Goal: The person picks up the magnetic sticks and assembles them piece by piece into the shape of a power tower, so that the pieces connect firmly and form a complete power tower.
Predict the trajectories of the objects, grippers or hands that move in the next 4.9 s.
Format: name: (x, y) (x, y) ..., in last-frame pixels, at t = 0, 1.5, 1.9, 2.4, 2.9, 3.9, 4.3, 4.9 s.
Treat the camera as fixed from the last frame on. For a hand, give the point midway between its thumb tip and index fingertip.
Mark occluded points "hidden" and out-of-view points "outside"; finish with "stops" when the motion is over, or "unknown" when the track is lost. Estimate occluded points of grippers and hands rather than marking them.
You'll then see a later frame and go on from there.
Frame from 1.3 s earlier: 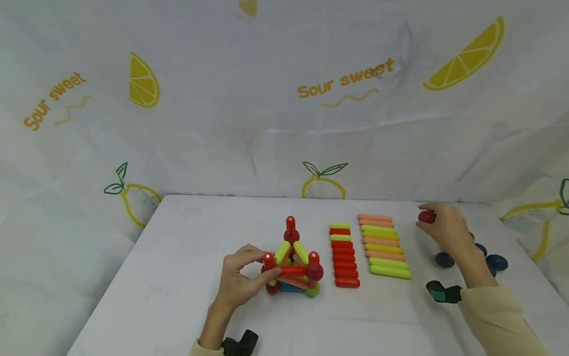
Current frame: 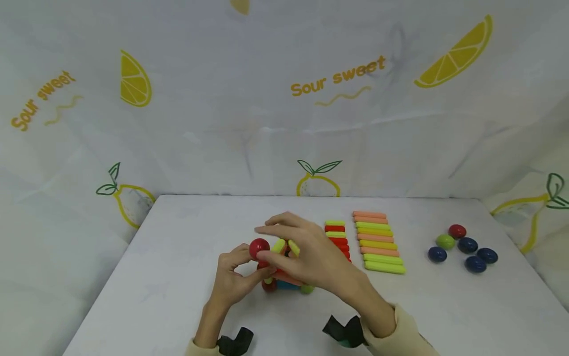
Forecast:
red magnetic ball: (457, 231) (458, 226) (426, 181) (318, 187) (284, 211) stops
right hand: (267, 246) (462, 222) (428, 181) (320, 191) (285, 216) (388, 200) (431, 238) (433, 250)

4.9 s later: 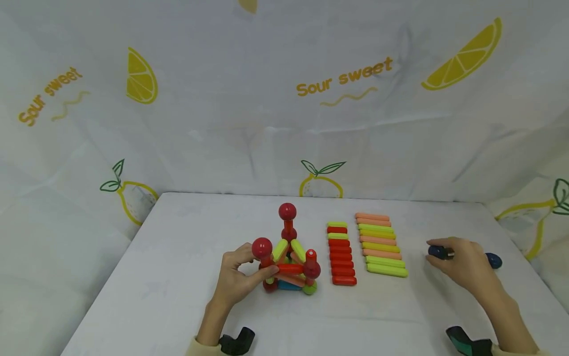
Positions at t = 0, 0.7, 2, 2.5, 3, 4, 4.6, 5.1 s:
dark blue magnetic ball: (438, 252) (323, 241) (314, 246) stops
long yellow-green magnetic stick: (387, 270) (387, 270) (387, 270) (382, 274) (372, 272) (289, 276) (285, 267) (283, 259)
right hand: (436, 253) (326, 247) (370, 249) (384, 279) (366, 271) (289, 276) (284, 271) (282, 263)

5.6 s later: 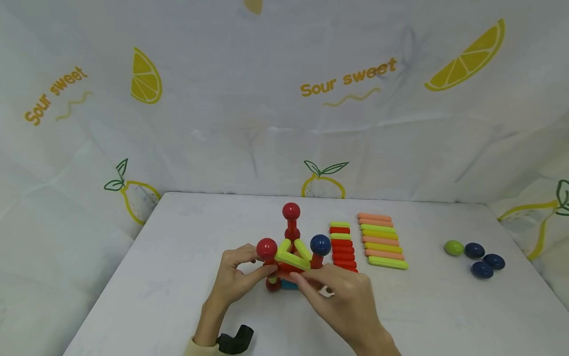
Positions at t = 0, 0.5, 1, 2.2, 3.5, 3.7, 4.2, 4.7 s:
red magnetic ball: (267, 248) (267, 248) (266, 248) (281, 222) (284, 218) stops
red magnetic ball: (291, 212) (291, 212) (291, 212) (314, 259) (320, 259) stops
dark blue magnetic ball: (320, 245) (320, 245) (320, 248) (258, 265) (259, 259) stops
long yellow-green magnetic stick: (293, 260) (293, 260) (293, 260) (273, 252) (276, 246) stops
long yellow-green magnetic stick: (388, 262) (388, 262) (388, 262) (388, 262) (357, 261) (327, 281) (283, 281) (279, 273)
left hand: (280, 262) (279, 264) (278, 266) (296, 271) (272, 268) (272, 272) stops
right hand: (304, 279) (319, 270) (317, 274) (375, 260) (362, 264) (331, 284) (293, 290) (289, 279)

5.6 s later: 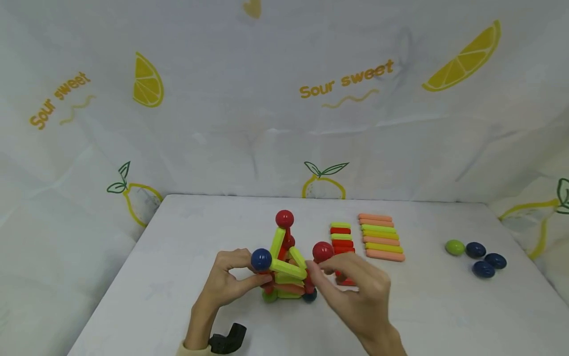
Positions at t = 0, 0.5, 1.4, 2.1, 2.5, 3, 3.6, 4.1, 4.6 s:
red magnetic ball: (284, 219) (284, 219) (289, 219) (308, 255) stops
red magnetic ball: (323, 252) (322, 253) (311, 257) (261, 263) (260, 263) (259, 259) stops
dark blue magnetic ball: (261, 259) (261, 259) (259, 255) (276, 221) (277, 221) (282, 219) stops
long yellow-green magnetic stick: (277, 244) (277, 244) (279, 243) (290, 248) stops
long yellow-green magnetic stick: (288, 269) (288, 269) (284, 269) (271, 245) stops
long peach magnetic stick: (385, 255) (385, 255) (385, 255) (385, 255) (385, 255) (381, 254) (378, 266) (322, 292) (278, 285)
left hand: (274, 276) (274, 276) (268, 273) (272, 269) (284, 271) (284, 276) (274, 269) (271, 273) (270, 273)
right hand: (315, 264) (319, 273) (315, 288) (284, 328) (345, 297) (392, 262) (376, 267) (326, 295) (283, 289)

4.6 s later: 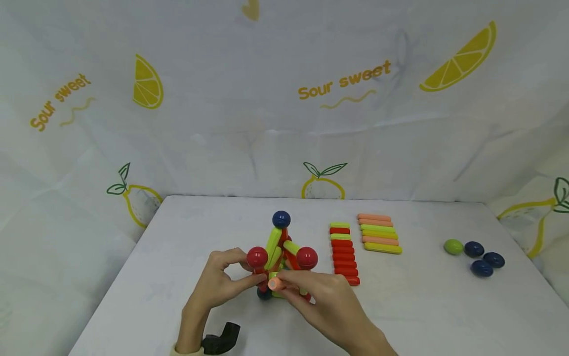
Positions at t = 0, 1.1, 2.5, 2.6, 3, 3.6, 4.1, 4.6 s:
long peach magnetic stick: (276, 284) (274, 268) stops
short red magnetic stick: (354, 282) (354, 282) (354, 282) (354, 282) (354, 282) (345, 284) (329, 238) (281, 257)
right hand: (282, 289) (278, 273) (306, 263) (309, 260) (340, 256) (349, 290) (332, 247) (287, 264)

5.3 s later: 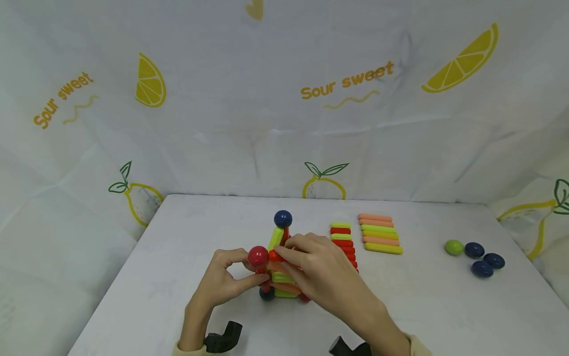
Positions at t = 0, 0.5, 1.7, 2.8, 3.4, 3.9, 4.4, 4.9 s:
red magnetic ball: hidden hidden (275, 273) (257, 262) stops
red magnetic ball: (258, 257) (258, 257) (262, 229) (276, 219) stops
dark blue magnetic ball: (283, 219) (283, 219) (309, 233) (309, 250) stops
long yellow-green magnetic stick: (276, 238) (276, 238) (286, 243) stops
long peach magnetic stick: (276, 267) (276, 267) hidden (273, 246) stops
short red magnetic stick: (277, 256) (283, 257) (269, 249) (268, 240) stops
short red magnetic stick: (344, 272) (344, 272) (344, 272) (343, 271) (347, 277) (345, 261) (339, 239) (291, 257)
left hand: (273, 272) (273, 273) (271, 266) (289, 268) (284, 270) stops
right hand: (283, 266) (290, 262) (283, 286) (342, 277) (348, 282) (345, 263) (337, 242) (293, 263)

